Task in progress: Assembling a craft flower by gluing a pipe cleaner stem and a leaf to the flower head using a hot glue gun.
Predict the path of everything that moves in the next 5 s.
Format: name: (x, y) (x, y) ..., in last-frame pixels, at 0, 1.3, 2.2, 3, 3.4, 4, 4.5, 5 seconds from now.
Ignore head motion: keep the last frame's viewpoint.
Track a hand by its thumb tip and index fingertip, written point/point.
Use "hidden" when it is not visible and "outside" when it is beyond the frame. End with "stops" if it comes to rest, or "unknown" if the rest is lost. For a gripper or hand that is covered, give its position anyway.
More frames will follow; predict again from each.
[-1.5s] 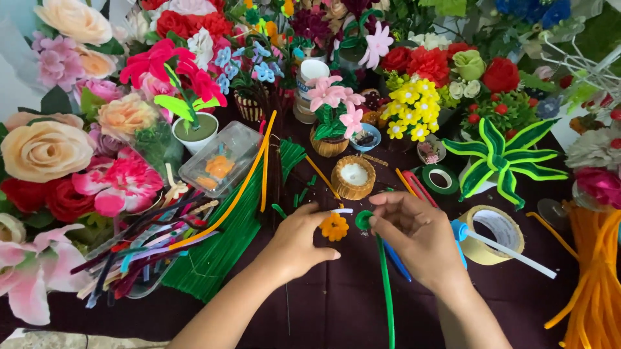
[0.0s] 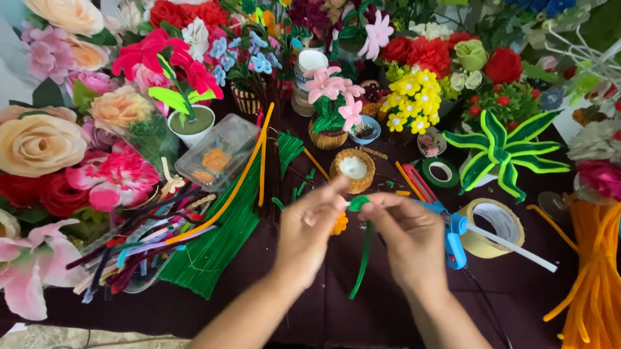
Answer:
orange pipe cleaner flower head: (339, 224) (339, 224) (339, 224) (339, 224) (339, 224) (338, 215) (340, 192) (337, 212)
green pipe cleaner stem with coiled end: (367, 242) (343, 232) (346, 238) (346, 220) (359, 205) (352, 213) (351, 202) (351, 198)
left hand: (344, 205)/(348, 186) (348, 228)/(350, 223) (347, 236)/(352, 228) (344, 225)/(347, 212) (328, 196)/(330, 191) (328, 207)/(326, 208) (330, 192)/(333, 194) (327, 204)/(328, 204)
right hand: (366, 206)/(366, 199) (348, 229)/(345, 225) (354, 240)/(348, 230) (354, 228)/(352, 215) (362, 205)/(364, 202) (360, 214)/(356, 207) (357, 204)/(359, 193) (358, 199)/(358, 192)

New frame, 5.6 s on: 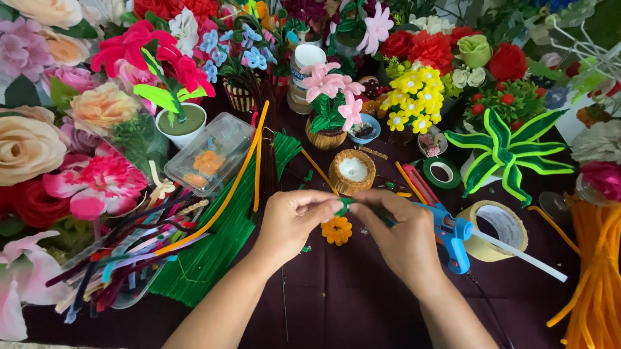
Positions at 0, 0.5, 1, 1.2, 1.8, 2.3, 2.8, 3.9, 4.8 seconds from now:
orange pipe cleaner flower head: (337, 230) (337, 230) (337, 230) (337, 230) (337, 230) (337, 230) (337, 230) (335, 229) (334, 202)
green pipe cleaner stem with coiled end: (345, 205) (342, 194) (344, 196) (346, 198) (341, 200) (350, 204) (340, 227) (337, 227) (341, 203)
left hand: (338, 205)/(343, 199) (338, 204)/(338, 190) (336, 203)/(339, 187) (338, 205)/(341, 190) (341, 208)/(344, 197) (337, 196)/(338, 181) (321, 212)/(326, 207) (331, 229)/(327, 218) (341, 207)/(338, 193)
right hand: (352, 207)/(351, 200) (347, 206)/(347, 195) (355, 204)/(354, 191) (356, 204)/(355, 192) (343, 209)/(350, 198) (351, 210)/(357, 197) (347, 228)/(341, 221) (345, 227)/(340, 222) (346, 211)/(345, 201)

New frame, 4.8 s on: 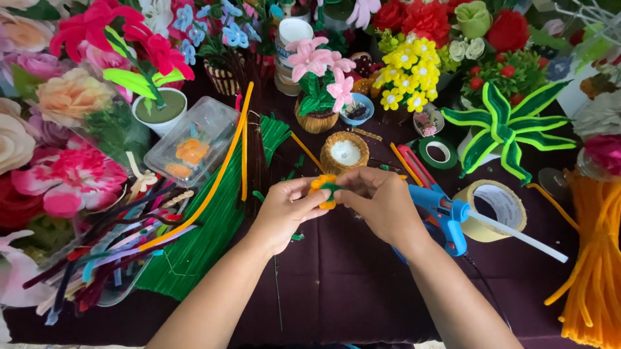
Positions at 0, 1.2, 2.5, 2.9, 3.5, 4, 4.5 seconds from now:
orange pipe cleaner flower head: (323, 190) (317, 172) (301, 169) (296, 166) (302, 170) stops
green pipe cleaner stem with coiled end: (333, 189) (325, 178) (325, 173) (328, 172) (326, 177) (315, 182) (313, 187)
left hand: (333, 193)/(331, 179) (330, 188)/(323, 163) (311, 174)/(302, 157) (307, 171)/(297, 155) (309, 176)/(304, 158) (309, 180)/(303, 161) (305, 183)/(298, 165)
right hand: (338, 197)/(337, 187) (337, 180)/(334, 174) (343, 174)/(337, 173) (354, 174)/(344, 173) (341, 186)/(337, 172) (321, 199)/(320, 179) (317, 207)/(318, 182)

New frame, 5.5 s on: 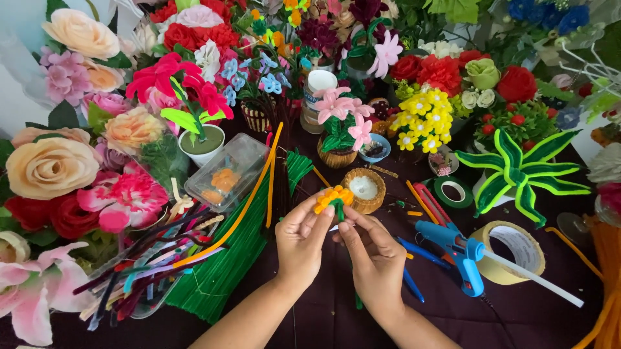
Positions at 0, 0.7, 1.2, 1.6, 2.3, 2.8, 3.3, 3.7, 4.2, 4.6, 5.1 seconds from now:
orange pipe cleaner flower head: (333, 198) (335, 200) (336, 200) (338, 199) (340, 199) (340, 200) (343, 203) (334, 203) (346, 236) (344, 254) (349, 261)
green pipe cleaner stem with coiled end: (340, 213) (342, 216) (344, 209) (359, 228) (354, 214) (361, 219) (361, 218) (378, 194) (385, 203) (369, 206) (360, 212)
left hand: (330, 212)/(328, 191) (334, 216)/(331, 193) (336, 216)/(333, 193) (337, 217)/(334, 193) (339, 218)/(335, 191) (340, 219)/(337, 192) (343, 221)/(340, 195) (332, 210)/(329, 179) (350, 241)/(348, 213) (348, 257)/(350, 234) (349, 265)/(353, 247)
right hand: (343, 231)/(346, 206) (340, 230)/(342, 212) (341, 227)/(343, 208) (349, 223)/(348, 211) (353, 220)/(356, 209) (349, 217)/(350, 208) (352, 217)/(351, 210) (390, 212)/(378, 205) (349, 224)/(348, 220) (348, 228)/(346, 221) (353, 223)/(351, 215)

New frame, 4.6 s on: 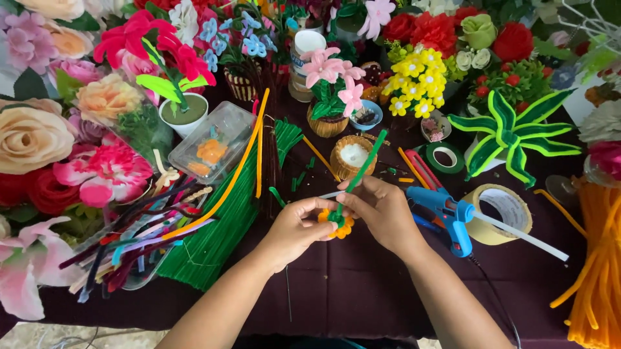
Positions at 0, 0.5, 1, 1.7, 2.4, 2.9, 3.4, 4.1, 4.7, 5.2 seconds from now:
orange pipe cleaner flower head: (336, 223) (340, 229) (335, 217) (333, 212) (325, 202) stops
green pipe cleaner stem with coiled end: (360, 174) (351, 181) (345, 164) (340, 159) (344, 156) (343, 155) stops
blue hot glue gun: (447, 211) (447, 211) (447, 211) (449, 196) (374, 231) (363, 227) (363, 230) (374, 230) stops
left hand: (339, 225)/(341, 203) (340, 233)/(345, 216) (336, 224)/(339, 205) (335, 223)/(336, 200) (330, 214)/(328, 192) stops
right hand: (339, 197)/(337, 190) (345, 192)/(342, 185) (494, 236)/(497, 237) (454, 224)/(474, 217) (393, 267)/(399, 238) (384, 261)/(389, 233) (382, 262)/(388, 236) (389, 262)/(398, 239) (384, 258)/(390, 231) (379, 260)/(386, 233)

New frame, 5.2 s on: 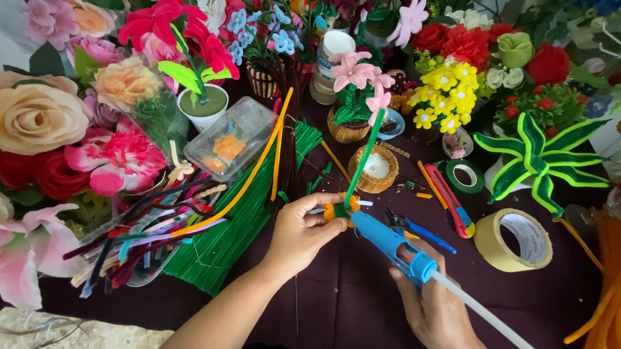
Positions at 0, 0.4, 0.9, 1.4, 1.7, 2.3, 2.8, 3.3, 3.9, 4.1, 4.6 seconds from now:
orange pipe cleaner flower head: (342, 209) (341, 209) (340, 209) (342, 208) (345, 206) (372, 180) (358, 186) (351, 181) stops
green pipe cleaner stem with coiled end: (363, 162) (362, 161) (365, 162) (361, 161) (362, 160) (402, 128) (411, 181) (415, 209) (395, 233) (388, 236) (378, 244)
blue hot glue gun: (398, 250) (401, 251) (400, 249) (473, 230) (507, 220) (458, 220) (469, 220) stops
left hand: (346, 223)/(347, 200) (345, 222)/(348, 200) (345, 223)/(347, 200) (344, 220)/(344, 200) (348, 220)/(346, 198) (376, 195)/(361, 140) (364, 203)/(346, 147) (359, 200)/(336, 142) (344, 188)/(334, 141) (345, 186)/(332, 142) (349, 187)/(328, 142)
right hand: (395, 276)/(405, 250) (399, 280)/(410, 252) (397, 277)/(406, 251) (476, 251)/(467, 241) (495, 239)/(509, 219) (465, 270)/(477, 264) (386, 199)/(387, 189) (376, 200)/(377, 187) (369, 207)/(369, 203) (366, 211)/(365, 206) (371, 219)/(359, 207)

